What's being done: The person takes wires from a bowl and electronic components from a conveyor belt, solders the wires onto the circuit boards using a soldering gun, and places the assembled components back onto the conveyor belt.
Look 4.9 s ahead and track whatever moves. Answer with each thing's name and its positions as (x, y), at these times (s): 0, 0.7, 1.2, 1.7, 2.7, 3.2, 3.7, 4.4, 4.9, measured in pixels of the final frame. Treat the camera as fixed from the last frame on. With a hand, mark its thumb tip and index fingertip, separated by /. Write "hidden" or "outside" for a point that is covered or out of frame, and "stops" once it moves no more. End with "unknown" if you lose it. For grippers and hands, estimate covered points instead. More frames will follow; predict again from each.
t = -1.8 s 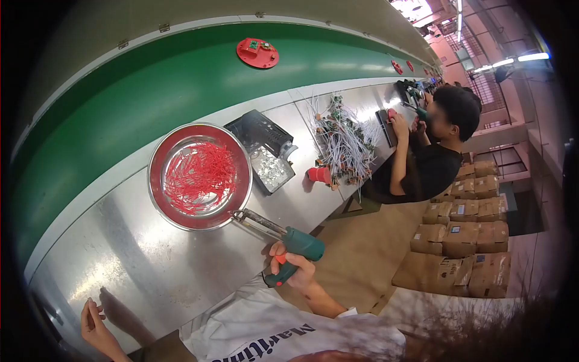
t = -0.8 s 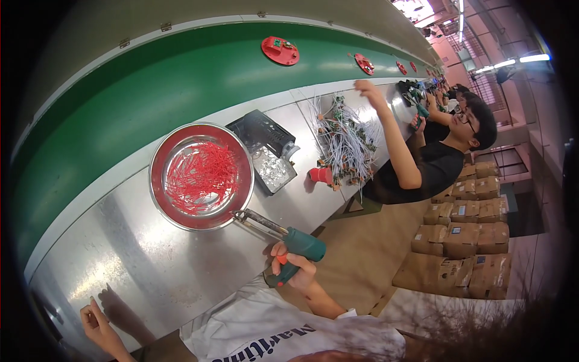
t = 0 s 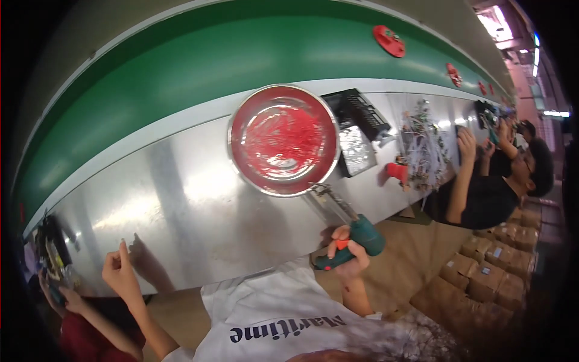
left hand: (120, 245)/(124, 255) (188, 222)/(175, 199) (295, 149)/(294, 114) (270, 138)/(274, 119) (263, 155)/(268, 137) (213, 213)/(218, 189) (214, 245)/(213, 234) (238, 249)/(241, 242) (251, 183)/(247, 172)
right hand: (350, 244)/(339, 237) (356, 243)/(345, 235) (355, 240)/(344, 230) (357, 239)/(344, 232) (354, 238)/(340, 233) (356, 240)/(345, 230) (361, 238)/(350, 230) stops

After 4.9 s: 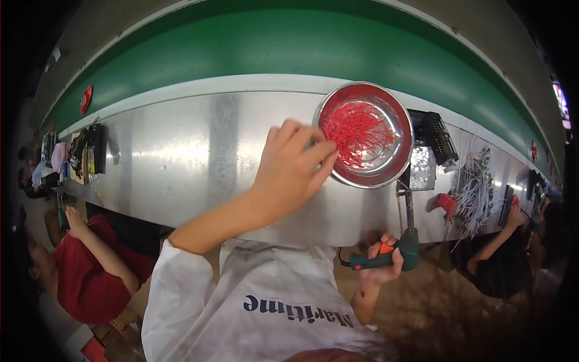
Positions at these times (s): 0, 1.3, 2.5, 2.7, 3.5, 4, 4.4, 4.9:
teal soldering gun: (408, 249) (399, 249) (378, 212) (379, 218) (379, 224) (377, 240) (364, 234) (324, 219)
red disc with circuit board: (86, 100) (86, 100) (86, 100) (86, 100) (148, 59) (267, 212) (268, 207) (264, 211)
short red wire: (333, 148) (332, 216) hidden hidden hidden hidden hidden (284, 233)
left hand: (329, 161)/(330, 149) (321, 219)/(330, 210) (181, 108)/(180, 103) (128, 84)/(115, 83) (150, 70)/(140, 56) (257, 208)/(280, 202) (261, 235)/(263, 218) (276, 241)/(277, 232)
right hand: (397, 251)/(389, 242) (385, 248)/(382, 238) (341, 228)/(354, 209) (341, 227)/(357, 210) (347, 235)/(359, 220) (339, 251)/(355, 235) (328, 249)/(342, 231) (289, 239)/(297, 220)

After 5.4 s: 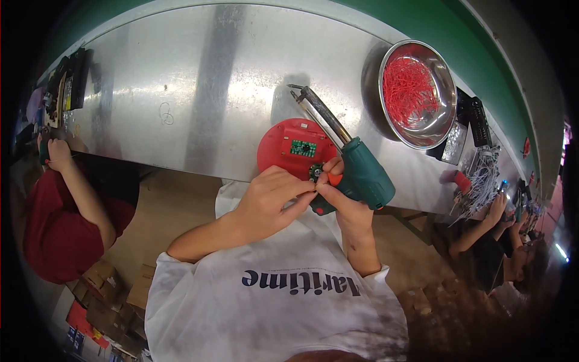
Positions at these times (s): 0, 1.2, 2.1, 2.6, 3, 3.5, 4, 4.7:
teal soldering gun: (364, 172) (364, 171) (386, 213) (384, 215) (383, 217) (396, 219) (415, 217) (414, 217)
red disc with circuit board: (297, 153) (299, 154) (302, 154) (302, 154) (302, 154) (303, 153) (306, 152) (321, 156)
short red wire: (315, 187) (316, 187) (302, 162) (302, 160) (302, 159) (301, 159) (298, 160) hidden
left hand: (306, 198)/(310, 188) (311, 192)/(313, 188) (298, 167)/(297, 163) (297, 164)/(296, 163) (298, 164)/(296, 162) (298, 163)/(298, 163) (297, 166)/(295, 164) (279, 158)/(297, 121)
right hand: (320, 186)/(333, 168) (322, 181)/(331, 170) (358, 216)/(359, 207) (357, 223)/(358, 213) (358, 222)/(362, 214) (364, 226)/(369, 217) (401, 220)/(396, 205) (402, 222)/(400, 205)

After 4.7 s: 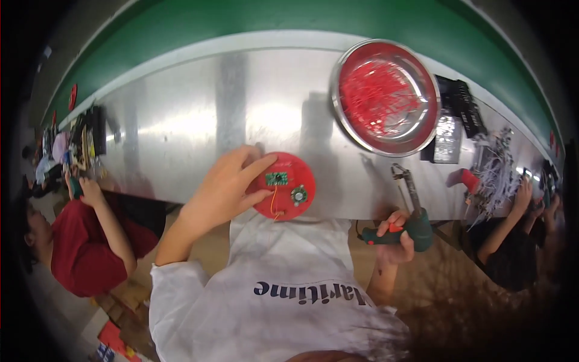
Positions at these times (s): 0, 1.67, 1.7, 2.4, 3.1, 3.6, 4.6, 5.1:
teal soldering gun: (418, 229) (414, 225) (415, 225) (416, 226) (415, 225) (415, 225) (389, 207) (397, 204)
red disc with circuit board: (281, 186) outside stops
short red wire: hidden hidden hidden hidden (370, 93) (366, 89) (333, 219) (316, 206)
left hand: (264, 188)/(272, 153) (370, 97)/(371, 89) (370, 97)/(370, 89) (368, 101)/(361, 95) (367, 98)/(368, 92) (359, 94)/(363, 90) (329, 223)/(335, 219) (306, 212)/(310, 208)
right hand: (404, 237)/(402, 218) (402, 231)/(396, 218) (402, 231)/(396, 218) (403, 230)/(396, 218) (403, 230)/(397, 216) (403, 229)/(396, 216) (344, 214)/(359, 195) (353, 211)/(373, 191)

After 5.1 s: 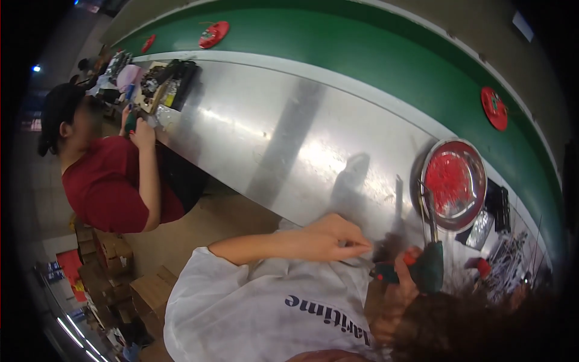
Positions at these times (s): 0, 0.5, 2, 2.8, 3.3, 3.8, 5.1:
teal soldering gun: (429, 266) (440, 272) (398, 255) (397, 247) (396, 242) (396, 244) (404, 285)
red disc with circuit board: (214, 34) (221, 32) (353, 215) (347, 213) (349, 213) stops
short red wire: (371, 248) hidden (351, 239) (354, 250) (355, 249) (355, 245) (349, 222)
left hand: (363, 250)/(364, 248) (226, 34)/(211, 31) (343, 244)/(348, 236) (347, 254)/(353, 247) (348, 253)/(352, 248) (346, 249)/(353, 241) (345, 226)/(345, 223)
right hand: (393, 262)/(413, 251) (407, 267)/(423, 260) (361, 256)/(374, 244) (358, 246)/(369, 238) (362, 246)/(370, 237) (361, 246)/(372, 236) (380, 285)/(384, 278)

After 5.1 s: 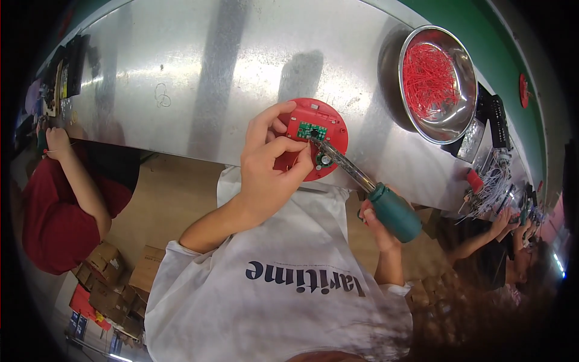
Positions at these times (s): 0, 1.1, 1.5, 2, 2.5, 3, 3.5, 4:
teal soldering gun: (392, 210) (420, 211) (421, 215) (418, 213) (419, 212) (426, 202) (402, 169) (413, 173)
red disc with circuit board: (309, 138) (314, 136) (331, 135) hidden hidden hidden hidden hidden
short red wire: hidden hidden hidden hidden hidden (378, 156) (342, 176) outside
left hand: (303, 151)/(302, 148) (301, 152)/(301, 146) (290, 152)/(297, 120) (340, 2)/outside (396, 88)/(393, 83) (371, 159)/(369, 154) (333, 179)/(330, 174) outside
right hand: (362, 213)/(366, 204) (401, 218)/(397, 200) (405, 219)/(403, 198) (406, 215)/(399, 199) (403, 215)/(406, 191) (412, 205)/(404, 190) (359, 171)/(375, 152) (370, 174)/(391, 161)

